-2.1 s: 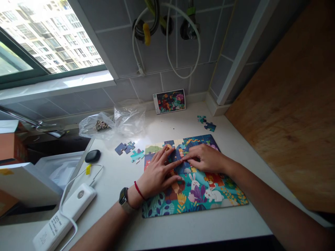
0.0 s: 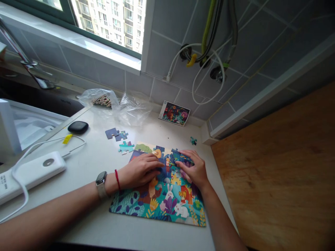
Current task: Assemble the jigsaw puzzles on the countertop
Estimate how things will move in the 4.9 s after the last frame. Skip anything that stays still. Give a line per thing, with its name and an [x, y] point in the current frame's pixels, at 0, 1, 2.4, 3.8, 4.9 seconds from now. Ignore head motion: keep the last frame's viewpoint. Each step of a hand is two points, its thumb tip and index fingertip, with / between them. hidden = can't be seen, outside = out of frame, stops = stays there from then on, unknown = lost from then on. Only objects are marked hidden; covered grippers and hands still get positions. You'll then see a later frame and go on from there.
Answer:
dark blue leaf-patterned puzzle piece: [181, 158] [169, 163] [166, 169] stops
teal patterned puzzle piece: [193, 141] [193, 141] [196, 143] [175, 174] [175, 169]
left hand: [159, 171]/[164, 168] [158, 172]/[166, 168] [158, 184]/[164, 176] [158, 179]/[165, 175] [159, 179]/[165, 176]
right hand: [177, 160]/[179, 152] [167, 169]/[167, 156] [193, 144]/[197, 140] [175, 167]/[181, 170] [177, 173]/[177, 171]

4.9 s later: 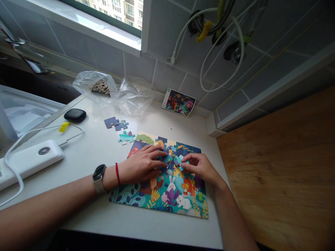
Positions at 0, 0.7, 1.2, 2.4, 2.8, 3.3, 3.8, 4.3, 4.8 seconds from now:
dark blue leaf-patterned puzzle piece: [169, 163] [169, 163] [169, 163] [169, 163] [169, 163] [169, 163] [171, 164] [173, 163] [174, 167]
teal patterned puzzle piece: [178, 162] [178, 176] [177, 171] stops
left hand: [161, 171]/[167, 168] [163, 180]/[171, 173] [164, 196]/[176, 182] [165, 201]/[174, 186] [160, 167]/[170, 156] [162, 164]/[168, 160] [165, 162]/[163, 162] [164, 167]/[172, 155] [166, 168]/[170, 162]
right hand: [180, 166]/[180, 163] [181, 181]/[180, 178] [181, 168]/[184, 165] [181, 163]/[188, 166] [182, 155]/[185, 161] [182, 156]/[183, 159] [170, 169]/[167, 159] [174, 162]/[177, 165] [176, 162]/[176, 155]

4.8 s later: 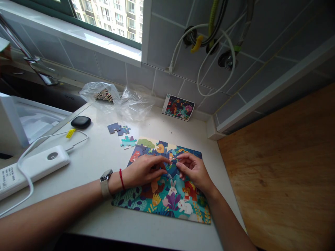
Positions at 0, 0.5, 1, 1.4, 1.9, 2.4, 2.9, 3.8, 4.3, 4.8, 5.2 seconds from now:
dark blue leaf-patterned puzzle piece: [172, 168] [173, 165] [172, 165] [176, 162] [182, 152] [171, 145] [170, 147] stops
left hand: [167, 170]/[170, 165] [164, 166]/[170, 158] [163, 165]/[169, 160] [164, 166]/[168, 164] [166, 176]/[163, 178] [165, 175]/[162, 176] [165, 176]/[162, 176] [165, 174]/[163, 175] [160, 161]/[160, 162] [147, 139]/[147, 129] [128, 138]/[130, 128]
right hand: [176, 164]/[176, 158] [175, 166]/[179, 164] [175, 166]/[182, 167] [178, 162]/[180, 153] [186, 152]/[186, 146] [175, 144]/[175, 141] [174, 146]/[173, 143] [173, 150]/[171, 147] [182, 146]/[180, 141] [180, 148]/[177, 145] [179, 149]/[176, 146]

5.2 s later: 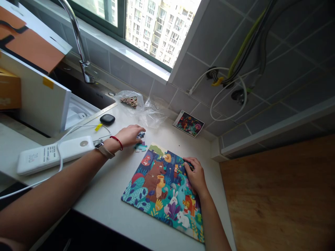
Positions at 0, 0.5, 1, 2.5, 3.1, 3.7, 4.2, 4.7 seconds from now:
dark blue corner puzzle piece: [135, 132] [139, 134] [158, 144] [159, 150] [162, 149] [157, 146] stops
dark blue edge puzzle piece: [141, 135] [141, 136] [162, 147] [182, 168] [182, 164] [182, 167] stops
left hand: [141, 141]/[145, 133] [141, 141]/[145, 131] [163, 145]/[159, 143] [160, 145]/[163, 143] [160, 146]/[163, 144] [156, 141]/[159, 139] [154, 142]/[158, 144] [154, 148]/[157, 149]

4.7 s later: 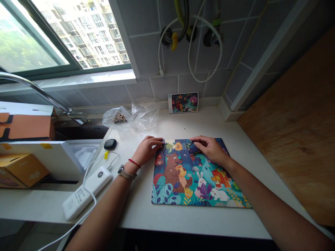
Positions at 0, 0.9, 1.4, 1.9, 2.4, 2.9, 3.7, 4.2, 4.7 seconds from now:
dark blue edge puzzle piece: [194, 149] [194, 149] [194, 149] [194, 149] [188, 145] [184, 147] [166, 144] [169, 145] [171, 144]
left hand: [161, 146]/[165, 144] [161, 145]/[165, 142] [151, 145]/[162, 137] [150, 144]/[161, 138] [169, 148]/[173, 141] [178, 155]/[180, 144] [164, 140]/[166, 138] [169, 144]/[170, 138] [169, 147]/[171, 145]
right hand: [193, 143]/[189, 141] [193, 143]/[189, 141] [193, 143]/[189, 141] [193, 143]/[189, 141] [192, 143]/[193, 141] [189, 148]/[188, 139] [183, 152]/[183, 150] stops

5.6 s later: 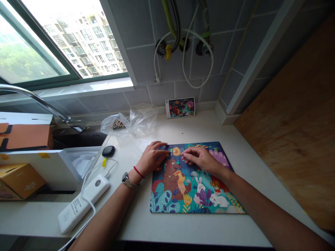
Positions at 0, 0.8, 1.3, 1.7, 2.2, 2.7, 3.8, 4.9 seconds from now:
turquoise and purple puzzle piece: hidden [147, 159] [146, 157] [176, 157] [214, 166] [223, 180] [225, 184] [224, 185]
left hand: [167, 155]/[170, 154] [148, 154]/[148, 148] [148, 162]/[144, 155] [174, 154]/[173, 151] [215, 161]/[211, 158] [219, 175]/[221, 175] [219, 189]/[230, 188] [216, 187]/[223, 176]
right hand: [181, 155]/[182, 156] [210, 130]/[210, 130] [211, 130]/[211, 130] [211, 130]/[210, 131] [211, 130]/[207, 132] [211, 131]/[207, 132] [209, 132]/[206, 133] [208, 132]/[205, 133]

